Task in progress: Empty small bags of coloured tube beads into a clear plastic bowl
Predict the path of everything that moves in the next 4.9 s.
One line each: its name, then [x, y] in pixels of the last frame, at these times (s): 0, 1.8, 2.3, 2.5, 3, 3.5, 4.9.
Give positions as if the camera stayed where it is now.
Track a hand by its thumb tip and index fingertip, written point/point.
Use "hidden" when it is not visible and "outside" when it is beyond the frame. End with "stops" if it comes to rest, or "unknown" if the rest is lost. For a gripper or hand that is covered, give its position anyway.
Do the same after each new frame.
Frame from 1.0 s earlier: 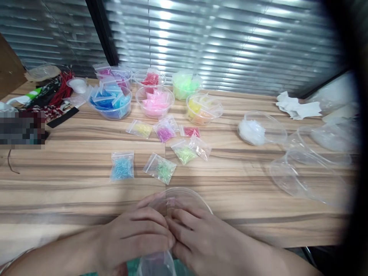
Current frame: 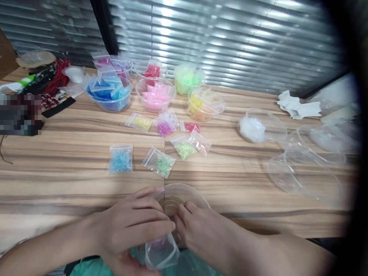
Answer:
small zip bag of pink beads: [160, 250] [177, 247] stops
clear plastic bowl: [175, 222] [188, 246] [190, 246] [189, 247] [190, 246] [189, 248] [191, 232]
left hand: outside/[178, 229] [174, 274]/[190, 227] [177, 275]/[200, 229] [174, 275]/[199, 228] outside/[198, 227] outside/[192, 228] outside/[193, 230]
right hand: [184, 231]/[183, 227] [190, 262]/[178, 271] outside/[182, 275] outside [188, 274]/[181, 275] outside [199, 251]/[186, 250]

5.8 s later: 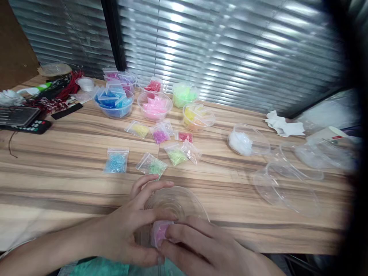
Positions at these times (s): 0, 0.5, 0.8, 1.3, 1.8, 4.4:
small zip bag of pink beads: [162, 234] [163, 234] [161, 231] [160, 228] [160, 240] [153, 227]
clear plastic bowl: [173, 228] [175, 229] [172, 227] [171, 226] [171, 224] [165, 242]
left hand: [161, 258]/[177, 219] [155, 256]/[173, 226] [153, 251]/[169, 225] [151, 251]/[169, 225] [157, 266]/[173, 223] [151, 260]/[169, 211]
right hand: [179, 259]/[161, 243] [170, 260]/[158, 256] [166, 268]/[155, 251] [165, 258]/[155, 248] [199, 250]/[182, 247] unknown

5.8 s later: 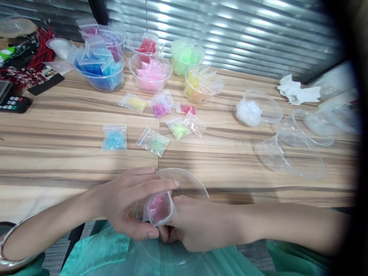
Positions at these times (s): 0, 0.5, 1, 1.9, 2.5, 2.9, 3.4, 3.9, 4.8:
small zip bag of pink beads: [160, 208] [155, 191] [165, 209] [158, 203] [159, 204] [161, 205] [159, 203] [161, 202] [163, 195]
clear plastic bowl: [171, 215] [162, 194] [171, 195] [175, 200] [175, 200] [174, 200] [174, 199] stops
left hand: [158, 239]/[181, 183] [157, 219]/[169, 159] [165, 241]/[185, 179] [163, 218]/[184, 179] [166, 231]/[184, 182] [166, 227]/[183, 183] [165, 231]/[183, 181] [164, 233]/[185, 182] [161, 224]/[175, 172]
right hand: [180, 234]/[177, 244] [191, 209]/[174, 223] [184, 230]/[176, 234] [170, 217]/[158, 209] [169, 217]/[163, 217] [169, 218]/[163, 218] [166, 219]/[160, 215] [177, 229]/[160, 230] [163, 227]/[144, 215]

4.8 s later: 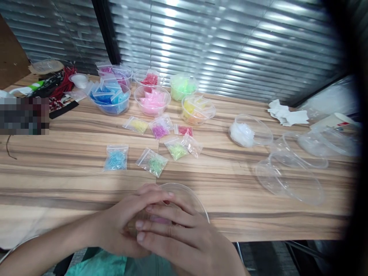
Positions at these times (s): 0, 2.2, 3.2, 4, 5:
small zip bag of pink beads: [159, 220] [154, 243] [150, 233] [150, 229] [152, 216]
clear plastic bowl: [171, 222] [173, 248] [164, 249] [158, 220] [161, 215]
left hand: [156, 253]/[171, 196] outside/[174, 221] [146, 265]/[173, 218] [147, 266]/[171, 206] [148, 239]/[165, 195]
right hand: [157, 256]/[139, 241] [169, 263]/[160, 264] [168, 272]/outside [172, 242]/[153, 250] [188, 230]/[162, 222]

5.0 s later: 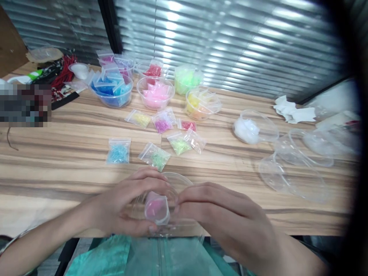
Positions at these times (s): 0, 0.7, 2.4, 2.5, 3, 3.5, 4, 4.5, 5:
small zip bag of pink beads: [156, 208] [165, 180] hidden hidden hidden hidden [160, 172] [161, 175] [161, 176]
clear plastic bowl: [166, 207] [174, 208] [172, 191] stops
left hand: [151, 230]/[169, 188] [162, 183]/[178, 169] [193, 171]/[202, 149] [190, 169]/[198, 147] [183, 167]/[190, 143] [171, 166]/[173, 140] [162, 174]/[164, 146] [164, 179]/[167, 148] [165, 179]/[167, 147]
right hand: [192, 222]/[167, 214] [166, 204]/[143, 208] unknown

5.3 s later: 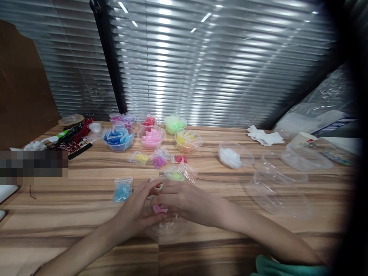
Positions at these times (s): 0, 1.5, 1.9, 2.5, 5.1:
small zip bag of pink beads: [160, 208] [165, 225] [163, 223] [159, 209] [155, 209]
clear plastic bowl: [166, 219] [173, 230] [170, 229] [162, 221] [166, 218]
left hand: [165, 212]/[164, 182] [164, 239]/[166, 202] [162, 229]/[165, 194] [158, 214]/[160, 185] [156, 216]/[167, 188]

